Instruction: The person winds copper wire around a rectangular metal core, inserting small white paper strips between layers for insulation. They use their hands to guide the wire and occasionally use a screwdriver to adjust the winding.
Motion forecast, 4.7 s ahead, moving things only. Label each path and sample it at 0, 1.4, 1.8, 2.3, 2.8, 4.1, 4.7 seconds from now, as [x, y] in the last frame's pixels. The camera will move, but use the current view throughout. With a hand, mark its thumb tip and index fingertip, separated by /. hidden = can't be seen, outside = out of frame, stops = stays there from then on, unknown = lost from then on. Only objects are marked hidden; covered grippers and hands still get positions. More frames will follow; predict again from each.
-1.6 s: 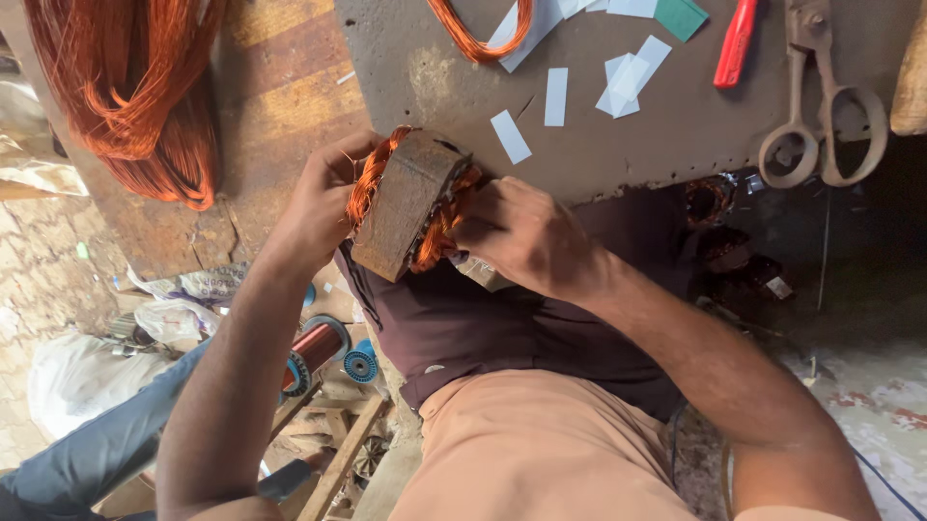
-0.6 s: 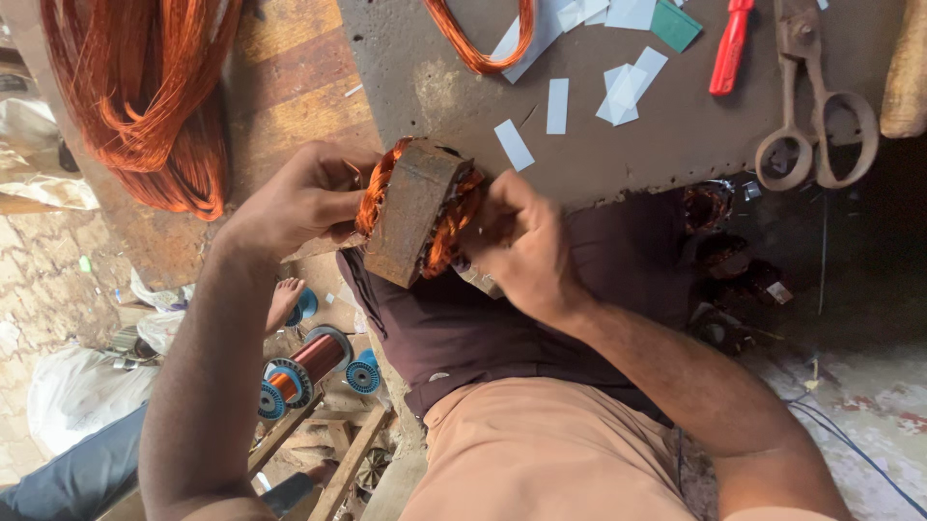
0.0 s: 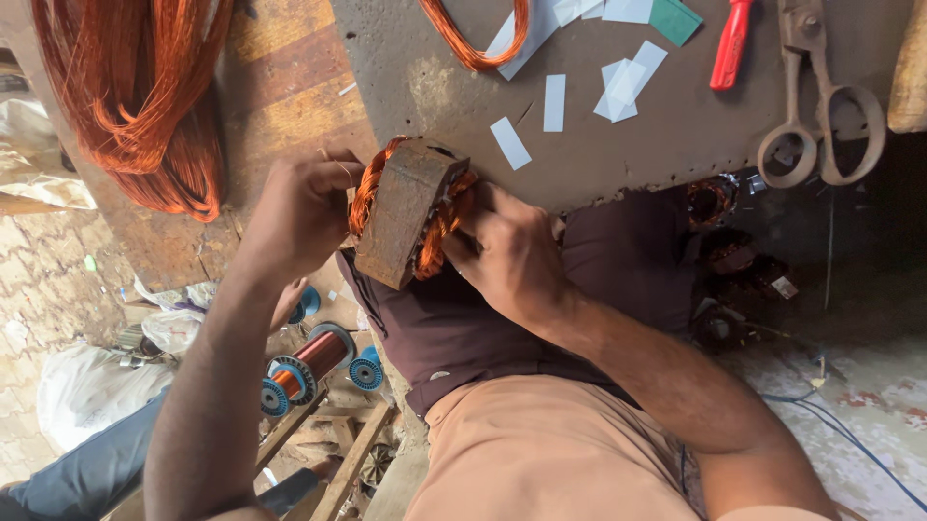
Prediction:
small white paper strip: [642, 65] [642, 65] [642, 65] [642, 65] [642, 65] [557, 161] [506, 308]
small white paper strip: [614, 94] [614, 94] [614, 94] [614, 94] [614, 94] [558, 143] [571, 145]
left hand: [369, 201]/[385, 178] [394, 181]/[399, 157] [398, 189]/[405, 160] [400, 181]/[409, 156] [399, 194]/[408, 148] [229, 242]/[232, 237] [496, 308]/[502, 282]
right hand: [444, 238]/[459, 224] [451, 257]/[449, 247] [452, 259]/[452, 250] [455, 257]/[449, 244] [455, 253]/[451, 237] [544, 228]/[566, 153] [526, 323]/[526, 292]

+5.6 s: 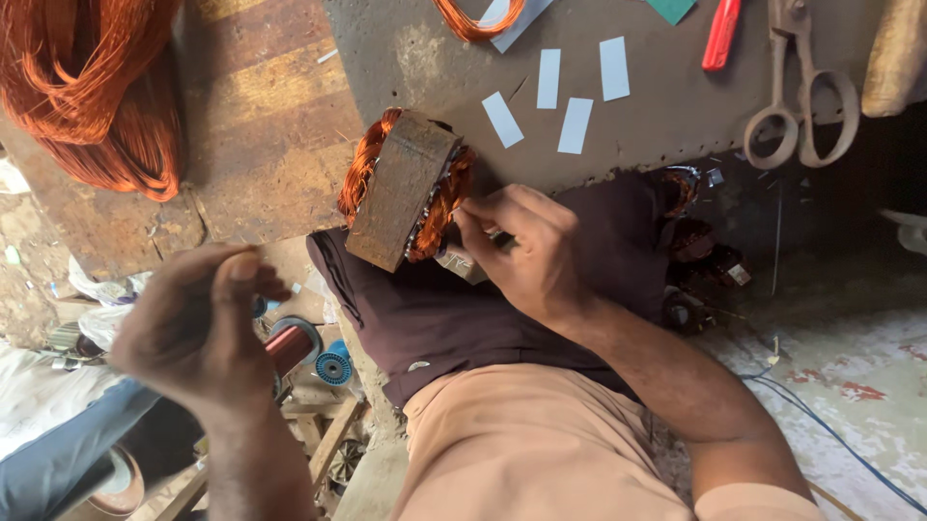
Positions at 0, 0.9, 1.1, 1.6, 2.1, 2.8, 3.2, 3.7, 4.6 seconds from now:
left hand: [239, 251]/[247, 254] [390, 172]/[391, 137] [391, 165]/[394, 134] [390, 164]/[394, 141] [396, 162]/[398, 141] [396, 162]/[403, 125] [394, 161]/[399, 130] [398, 156]/[402, 119] [393, 162]/[392, 114]
right hand: [461, 215]/[468, 202] [453, 212]/[468, 212] [452, 212]/[468, 212] [465, 211]/[465, 202] [463, 208]/[446, 199] [453, 204]/[458, 208] [471, 214]/[441, 202] [486, 233]/[450, 199] [483, 261]/[461, 192]

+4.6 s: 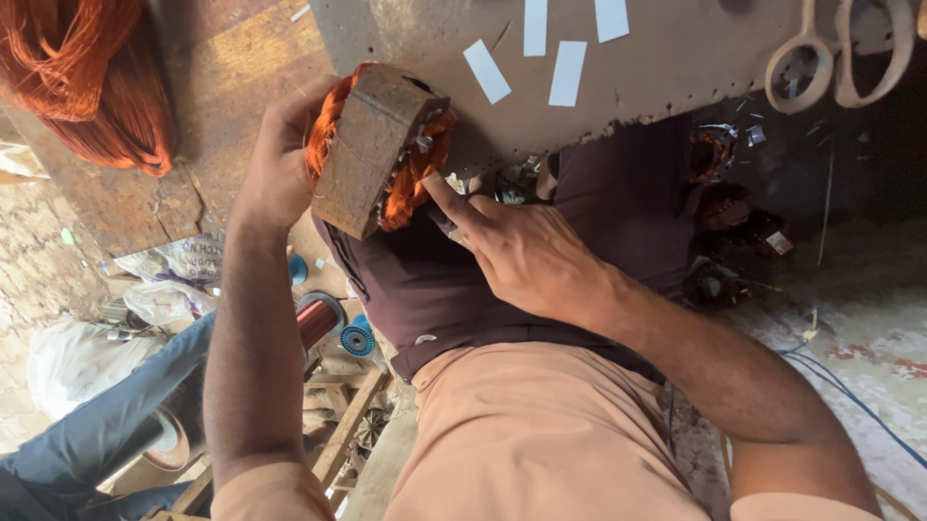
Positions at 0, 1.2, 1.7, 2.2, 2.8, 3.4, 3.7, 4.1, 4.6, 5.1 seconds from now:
metal stator core with copper windings: [377, 151] [386, 129] [412, 134] [364, 148] [340, 141] [383, 113] [384, 113] [378, 108] [374, 95] [380, 95]
left hand: [367, 136]/[366, 84] [449, 137]/[370, 43] [455, 178]/[424, 75] [420, 183]/[413, 80] [396, 168]/[353, 56] [439, 156]/[412, 43] [439, 152]/[412, 35] [425, 154]/[408, 45] [433, 124]/[400, 27] [431, 121]/[388, 13]
right hand: [466, 240]/[435, 166] [434, 209]/[421, 186] [444, 200]/[418, 189] [511, 128]/[519, 112] [453, 217]/[443, 207] [429, 185]/[401, 185] [417, 192]/[413, 173] [432, 181]/[399, 177] [395, 179]/[405, 160] [395, 175]/[410, 159]

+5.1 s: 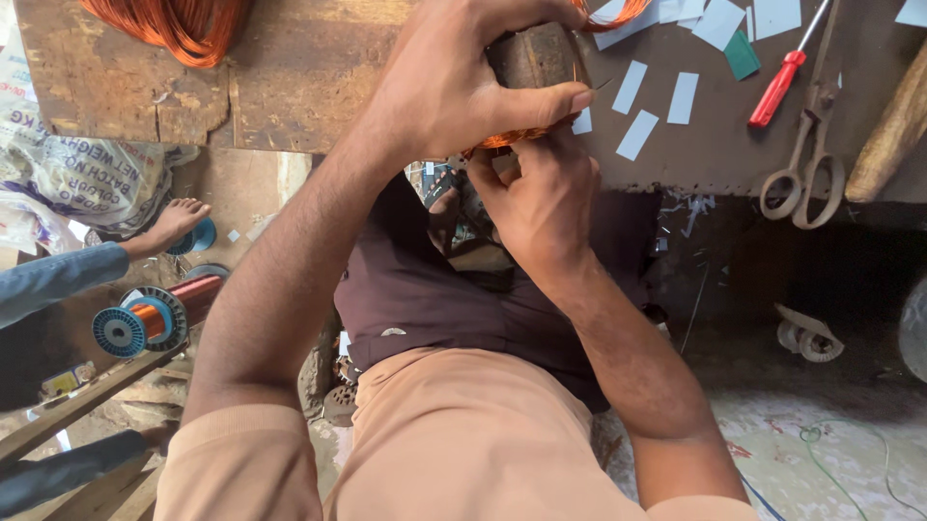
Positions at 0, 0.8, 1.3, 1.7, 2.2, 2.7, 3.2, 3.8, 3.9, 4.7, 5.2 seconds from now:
metal stator core with copper windings: [527, 69] [523, 71] [527, 77] [524, 79] [524, 80] [516, 75] [510, 121] [527, 122] [527, 122] [516, 186] [514, 91]
red-handled screwdriver: [789, 67] [789, 67] [789, 67] [789, 67] [789, 67] [789, 67] [789, 67] [789, 67] [789, 67] [789, 67] [807, 54]
left hand: [567, 107]/[571, 11] [562, 108]/[571, 13] [566, 116]/[567, 19] [562, 118]/[563, 17] [561, 121]/[565, 29] [546, 128]/outside [516, 216]/[467, 92] [446, 201]/[420, 82] [411, 126]/[414, 6] [454, 128]/[459, 73] [529, 115]/outside
right hand: [472, 149]/[496, 139] [491, 162]/[489, 141] [499, 170]/[480, 149] [505, 170]/[500, 157] [503, 157]/[492, 144] [537, 163]/[524, 145] [514, 194]/[537, 151] [622, 196]/[639, 137] [685, 135]/[681, 56] [645, 176]/[571, 123] [767, 72]/[817, 70]

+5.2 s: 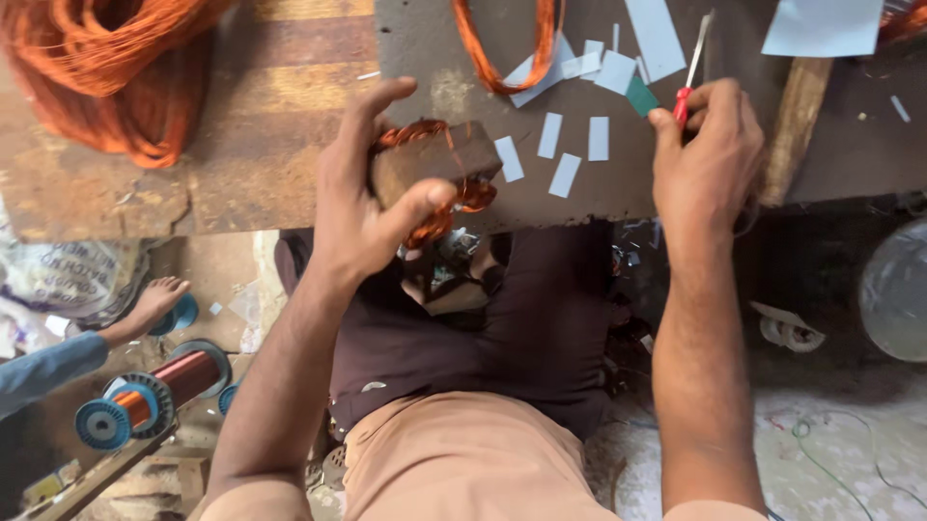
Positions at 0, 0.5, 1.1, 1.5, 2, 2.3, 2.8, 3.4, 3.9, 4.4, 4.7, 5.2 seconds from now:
metal stator core with copper windings: [435, 171] [441, 158] [442, 154] [438, 146] [429, 142] [439, 141] [460, 139] [461, 148] [456, 155] [441, 196] stops
red-handled screwdriver: [682, 103] [517, 282] [461, 256] hidden hidden hidden [474, 269] [483, 278] [491, 284] [588, 155] stops
left hand: [449, 190]/[400, 95] [464, 158]/[390, 48] [462, 158]/[410, 62] [454, 148]/[431, 66] [443, 127]/[444, 92] [448, 119]/[445, 89] [493, 130]/[489, 99] [519, 157]/[503, 124] [477, 131]/[472, 102] [440, 224]/[388, 159] [445, 231]/[391, 167] [454, 225]/[370, 177]
right hand: [657, 117]/[694, 113] [511, 292]/[514, 263] [465, 264]/[460, 236] [388, 281]/[405, 251] [376, 294]/[426, 292] [386, 292]/[437, 291] [435, 347]/[491, 346] [410, 288]/[462, 290] [467, 341]/[527, 344] [478, 206]/[498, 142] [487, 187]/[494, 153] [533, 116]/[514, 86]

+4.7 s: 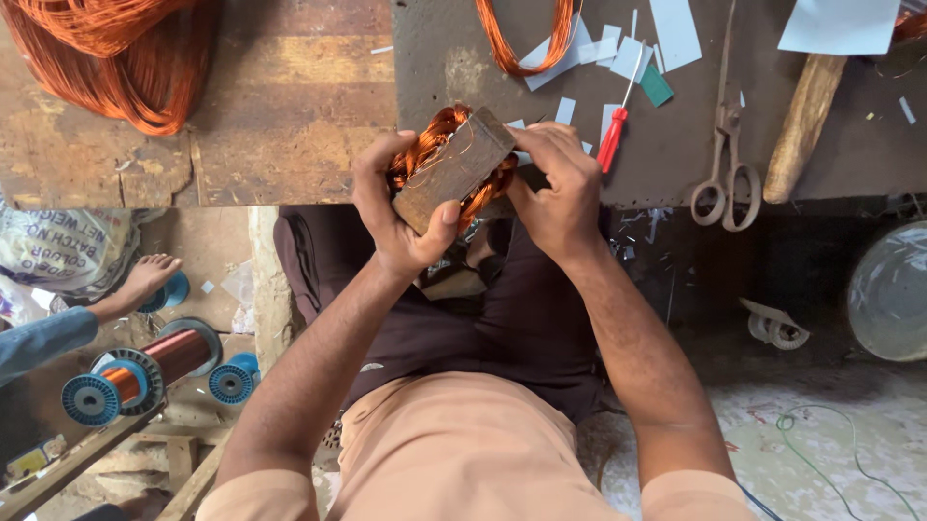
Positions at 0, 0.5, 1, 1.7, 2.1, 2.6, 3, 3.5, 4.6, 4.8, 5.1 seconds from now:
small loop of copper wire: [524, 32] [524, 32] [516, 17] [494, 282] [522, 317] [498, 336] [520, 359] [516, 348] [512, 281] [516, 291] [514, 298]
left hand: [453, 206]/[400, 139] [462, 201]/[379, 149] [464, 201]/[384, 131] [454, 56]/[460, 28] [416, 200]/[476, 203] [439, 311]/[451, 314] [361, 303]/[374, 313] [356, 301]/[364, 322] [424, 247]/[437, 279] [441, 246]/[455, 280] [468, 288]/[478, 273]
right hand: [496, 166]/[506, 130] [547, 92]/[529, 60] outside [662, 176]/[652, 158] [661, 235]/[632, 223] [585, 305]/[581, 285] [698, 360]/[680, 348] [695, 357]/[666, 350] [636, 264]/[625, 254] [524, 312]/[527, 288] [496, 314]/[502, 297]

